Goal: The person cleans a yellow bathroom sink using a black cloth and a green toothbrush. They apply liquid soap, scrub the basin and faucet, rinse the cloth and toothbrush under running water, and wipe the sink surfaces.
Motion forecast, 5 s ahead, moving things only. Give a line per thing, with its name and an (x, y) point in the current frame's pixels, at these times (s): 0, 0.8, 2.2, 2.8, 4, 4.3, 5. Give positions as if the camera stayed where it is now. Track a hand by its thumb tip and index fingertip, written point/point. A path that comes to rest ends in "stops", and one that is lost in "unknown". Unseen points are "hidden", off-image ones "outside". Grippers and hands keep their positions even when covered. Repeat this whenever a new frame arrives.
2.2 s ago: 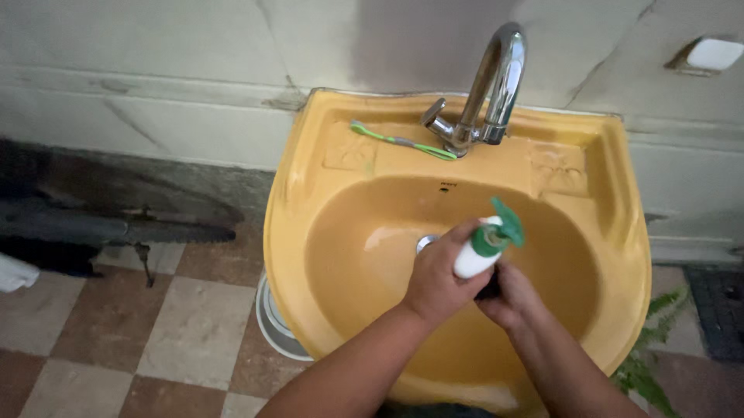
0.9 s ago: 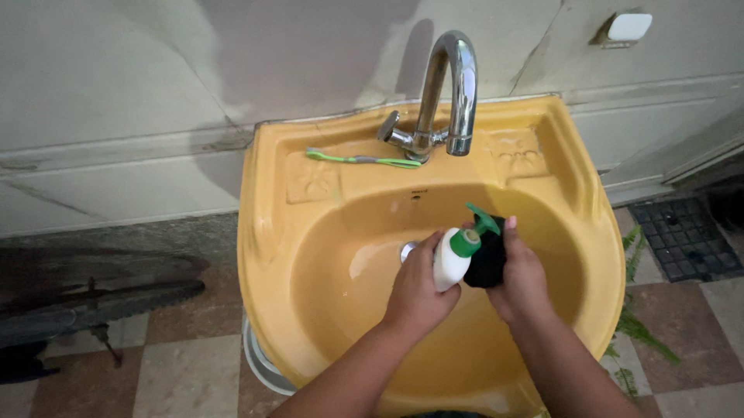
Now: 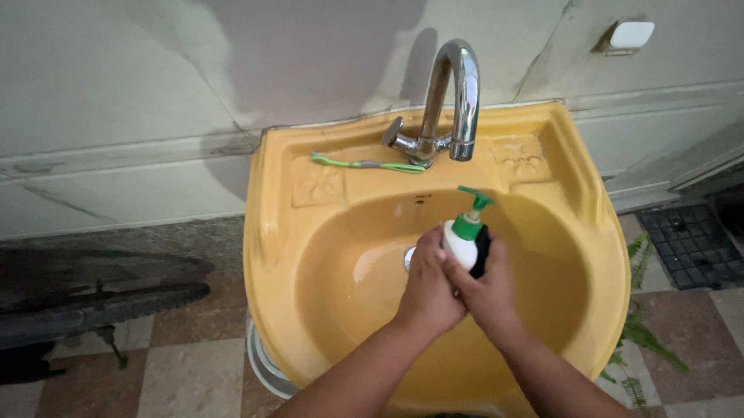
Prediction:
white soap bottle with green pump: (460, 251) (443, 270) (428, 265) (433, 258) (425, 259) (429, 265) (421, 271)
black cloth: (481, 250) (493, 270) (499, 260) (491, 238) (494, 238) (481, 255) (479, 255)
left hand: (474, 285)/(441, 225) (465, 292)/(457, 248) (440, 272)/(440, 239) (449, 264)/(441, 229) (442, 263)/(436, 230) (447, 273)/(436, 238) (435, 282)/(433, 246)
right hand: (445, 257)/(472, 232) (483, 277)/(479, 258) (481, 272)/(496, 254) (473, 256)/(482, 223) (461, 264)/(483, 218) (462, 262)/(474, 243) (471, 286)/(458, 246)

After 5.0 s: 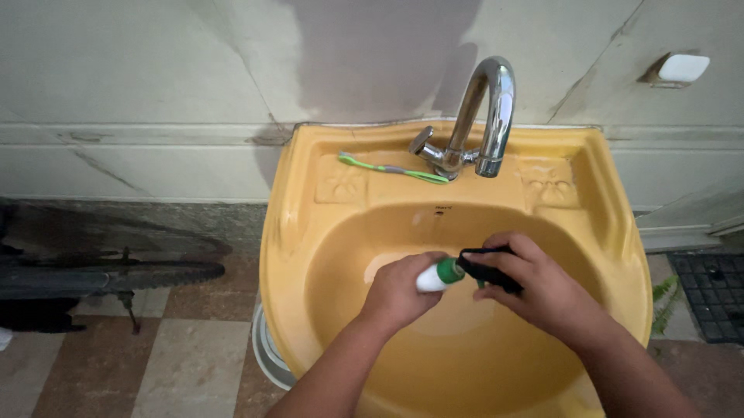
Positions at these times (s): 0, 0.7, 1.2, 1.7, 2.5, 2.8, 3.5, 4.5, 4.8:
white soap bottle with green pump: (429, 280) (428, 277) (432, 278) (435, 277) (453, 297) (461, 285) (456, 284) (476, 261) (470, 278)
black cloth: (489, 271) (485, 264) (495, 259) (508, 267) (507, 250) (487, 250) (493, 263) (519, 256) (516, 261)
left hand: (443, 292)/(444, 256) (445, 290)/(441, 253) (450, 293)/(443, 254) (452, 291)/(442, 254) (457, 270)/(448, 253) (461, 251)/(447, 243) (465, 254)/(443, 243) (488, 320)/(444, 262) (486, 317)/(460, 258)
right hand: (478, 301)/(470, 259) (469, 289)/(467, 251) (470, 288)/(482, 238) (482, 274)/(491, 249) (528, 230)/(506, 238) (455, 282)/(466, 241) (457, 277)/(477, 245) (485, 253)/(503, 237) (490, 260)/(500, 240)

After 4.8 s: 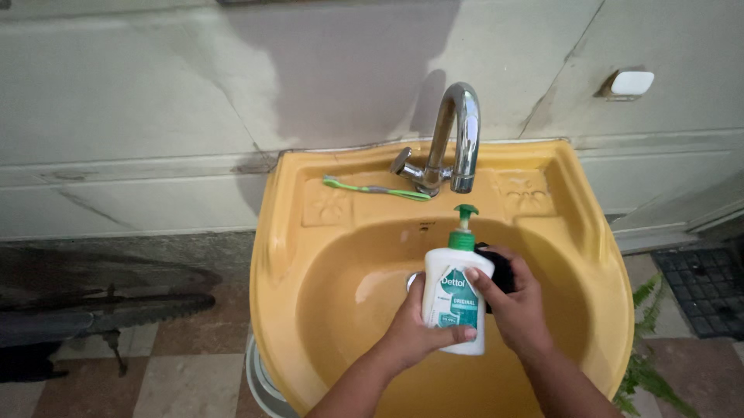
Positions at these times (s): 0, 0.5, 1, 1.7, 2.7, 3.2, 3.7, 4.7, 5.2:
white soap bottle with green pump: (456, 293) (459, 288) (435, 272) (452, 253) (454, 260) (450, 269) (452, 278) (435, 289) (451, 295)
black cloth: (499, 273) (497, 270) (459, 279) (464, 268) (482, 281) (482, 308) (468, 328) (466, 337) (467, 349)
left hand: (472, 330)/(445, 274) (475, 326)/(442, 270) (459, 314)/(426, 265) (465, 312)/(447, 268) (471, 275)/(438, 241) (473, 279)/(447, 261) (480, 306)/(431, 265) (460, 312)/(415, 273) (473, 329)/(430, 275)
right hand: (474, 273)/(482, 253) (464, 282)/(484, 247) (445, 303)/(444, 277) (435, 314)/(421, 283) (483, 276)/(466, 261) (478, 298)/(472, 280) (486, 284)/(462, 280) (467, 306)/(452, 309) (473, 307)/(453, 298)

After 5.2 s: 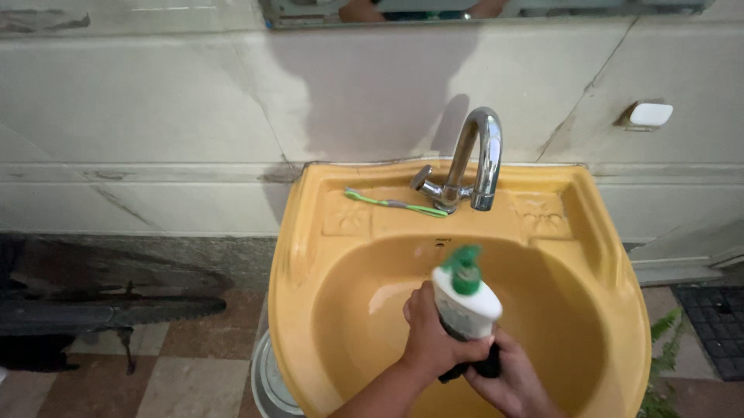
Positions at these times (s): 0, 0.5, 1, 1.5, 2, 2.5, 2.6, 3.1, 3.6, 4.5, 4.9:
white soap bottle with green pump: (466, 305) (469, 311) (470, 303) (384, 265) (331, 222) (336, 193) (333, 191) (325, 185) stops
black cloth: (479, 363) (477, 363) (465, 366) (536, 322) (546, 193) (514, 196) (524, 200) (416, 251) (379, 195) (377, 182) (377, 182)
green toothbrush: (395, 203) (395, 203) (395, 203) (395, 203) (395, 203) (395, 203) (395, 203) (395, 203) (400, 204) (525, 233) (548, 233)
left hand: (487, 341)/(446, 286) (468, 340)/(442, 292) (487, 342)/(445, 290) (411, 290)/(370, 255) (358, 244)/(320, 209) (344, 208)/(321, 181) (344, 208)/(319, 180) (372, 237)/(335, 213) (380, 220)/(380, 192) (395, 246)/(398, 211) (395, 249)/(396, 212)
right hand: (487, 321)/(467, 311) (482, 328)/(475, 327) (483, 318)/(458, 316) (547, 290)/(524, 292) (536, 196)/(543, 178) (515, 207)/(511, 187) (525, 214)/(527, 191) (427, 250)/(430, 233) (413, 219)/(401, 204) (546, 257)/(543, 239) (554, 255)/(553, 245)

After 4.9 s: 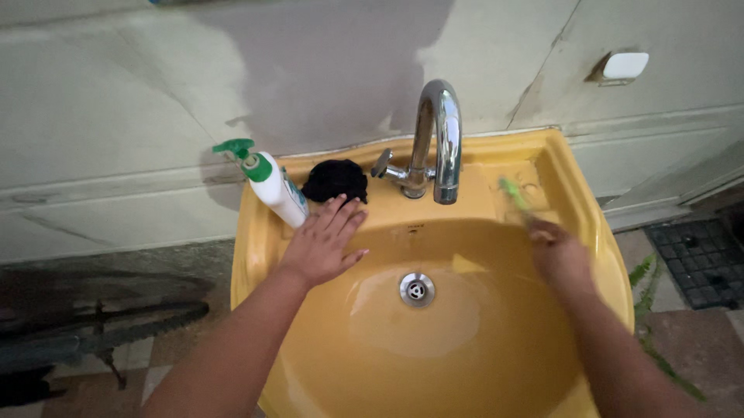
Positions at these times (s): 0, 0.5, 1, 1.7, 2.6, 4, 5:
green toothbrush: (524, 211) (512, 224) (509, 221) (510, 202) (551, 210) (553, 210) (543, 221)
right hand: (532, 236)/(530, 224) (539, 242)/(534, 233) (531, 236)/(525, 227) (518, 213)/(507, 205) (551, 223)/(553, 221) (563, 231)/(556, 209) (546, 233)/(538, 223)

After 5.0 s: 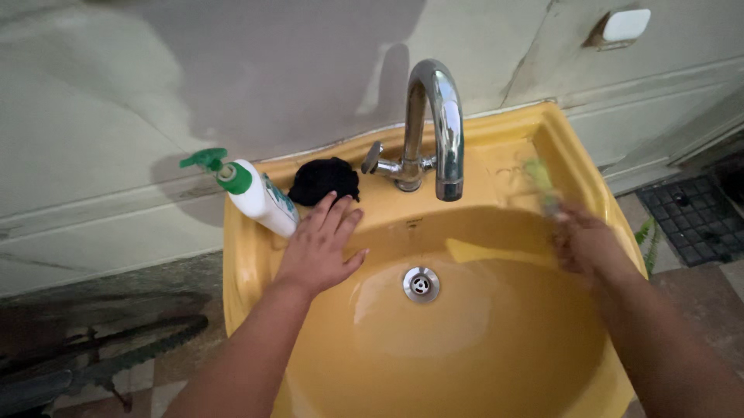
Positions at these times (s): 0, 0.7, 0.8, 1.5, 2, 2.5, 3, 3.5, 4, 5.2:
green toothbrush: (551, 203) (483, 265) (470, 272) (464, 281) (423, 289) (431, 309) (430, 310) (429, 310) hidden (437, 289)
chrome tap handle: (372, 158) (372, 158) (372, 158) (374, 170) stops
left hand: (364, 251)/(356, 210) (368, 234)/(366, 218) (382, 222)/(379, 210) (404, 199)/(393, 198) (413, 242)/(418, 241) (456, 259)/(440, 228) (450, 247)/(450, 223) (456, 236)/(442, 205) (456, 231)/(440, 216) (416, 215)/(434, 225)
right hand: (556, 217)/(546, 206) (495, 280)/(484, 275) (485, 285)/(472, 280) (471, 300)/(469, 287) (445, 276)/(446, 263) (404, 208)/(411, 229) (400, 217)/(409, 213) (405, 202)/(396, 200) (410, 196)/(398, 201) (459, 254)/(457, 248)

